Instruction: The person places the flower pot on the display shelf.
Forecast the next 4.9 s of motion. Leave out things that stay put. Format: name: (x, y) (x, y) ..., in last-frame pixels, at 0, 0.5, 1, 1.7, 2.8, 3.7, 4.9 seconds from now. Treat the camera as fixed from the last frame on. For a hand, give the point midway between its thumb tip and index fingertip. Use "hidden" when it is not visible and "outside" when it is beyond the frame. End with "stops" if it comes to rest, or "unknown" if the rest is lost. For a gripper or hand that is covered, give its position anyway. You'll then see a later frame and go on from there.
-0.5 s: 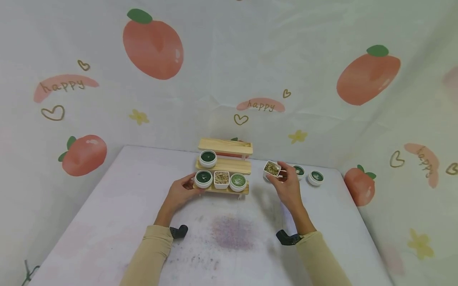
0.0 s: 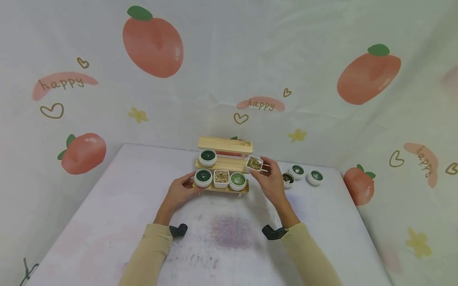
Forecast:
square white pot with tan pebbles: (254, 164) (237, 161) (227, 160) stops
right hand: (254, 165) (237, 161) (225, 159) (224, 158) (251, 161) (280, 174) (285, 180)

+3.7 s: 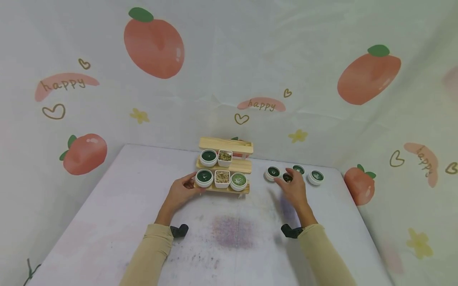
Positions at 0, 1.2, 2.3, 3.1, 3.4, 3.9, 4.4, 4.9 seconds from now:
round white pot with dark filling: (287, 180) (288, 182) (281, 171) (257, 162) (249, 162) (243, 161) stops
right hand: (280, 175) (285, 180) (279, 168) (254, 160) (246, 160) (241, 160) (240, 161) (244, 162)

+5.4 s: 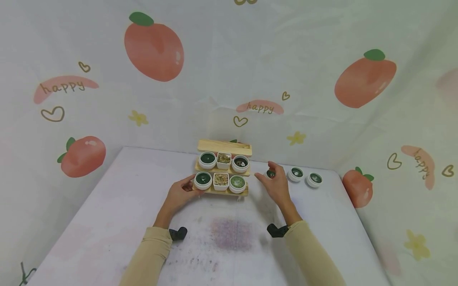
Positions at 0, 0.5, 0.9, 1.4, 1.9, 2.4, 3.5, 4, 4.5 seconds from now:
round white pot with green succulent: (270, 175) (270, 175) (272, 176) (272, 176) (271, 175) (272, 166) (248, 147) (234, 140) (220, 137)
right hand: (261, 168) (269, 175) (268, 177) (268, 177) (268, 176) (269, 166) (245, 145) (229, 139) (217, 136)

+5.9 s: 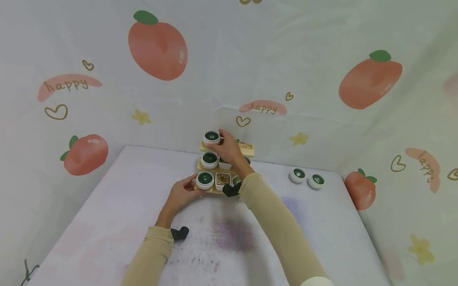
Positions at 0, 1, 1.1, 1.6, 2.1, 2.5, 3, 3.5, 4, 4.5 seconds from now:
right hand: (211, 136) (234, 136) (238, 136) (257, 143) (277, 153) (289, 161) (296, 169) (296, 172) stops

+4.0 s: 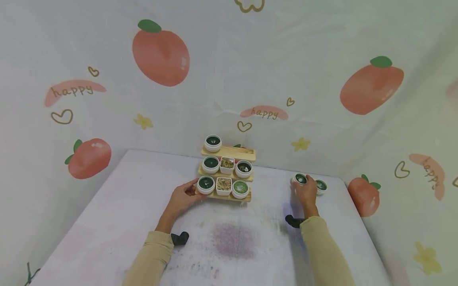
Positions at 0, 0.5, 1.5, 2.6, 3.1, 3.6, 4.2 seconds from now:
round white pot with green succulent: (301, 180) (299, 180) (291, 161) (253, 148) (239, 147) (233, 146) (231, 145)
right hand: (301, 180) (300, 179) (289, 160) (252, 146) (237, 145) (230, 143) (229, 143)

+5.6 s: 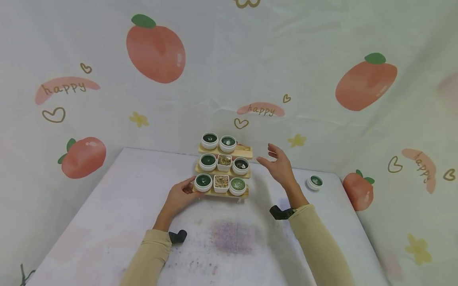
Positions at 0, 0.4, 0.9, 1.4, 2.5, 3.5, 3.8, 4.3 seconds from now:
round white pot with green succulent: (314, 183) (314, 183) (314, 183) (314, 183) (316, 183) (316, 181) (312, 177) (302, 168)
right hand: (262, 151) (283, 161) (304, 169) (315, 179) (319, 184) (317, 183) (312, 177) (301, 167)

